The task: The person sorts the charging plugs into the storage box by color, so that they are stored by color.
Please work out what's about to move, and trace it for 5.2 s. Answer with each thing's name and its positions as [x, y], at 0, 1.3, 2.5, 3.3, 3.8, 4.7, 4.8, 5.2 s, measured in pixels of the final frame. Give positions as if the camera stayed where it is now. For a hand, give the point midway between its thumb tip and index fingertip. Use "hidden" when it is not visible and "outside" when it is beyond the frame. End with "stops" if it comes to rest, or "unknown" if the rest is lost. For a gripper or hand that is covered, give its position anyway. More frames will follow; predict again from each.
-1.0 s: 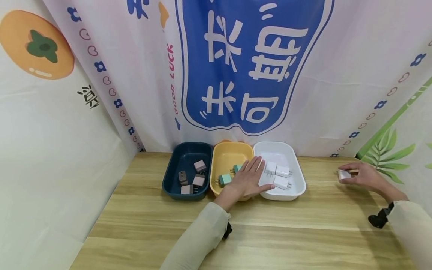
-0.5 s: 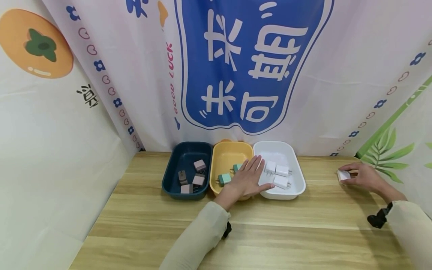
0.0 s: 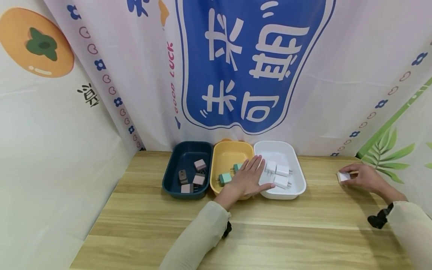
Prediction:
white charging plug: [344, 177] [325, 171] [302, 169] [287, 178] [281, 183] [277, 188] stops
right hand: [334, 178] [316, 171] [292, 170] [278, 180] [275, 184] [276, 178] [278, 177] [285, 173]

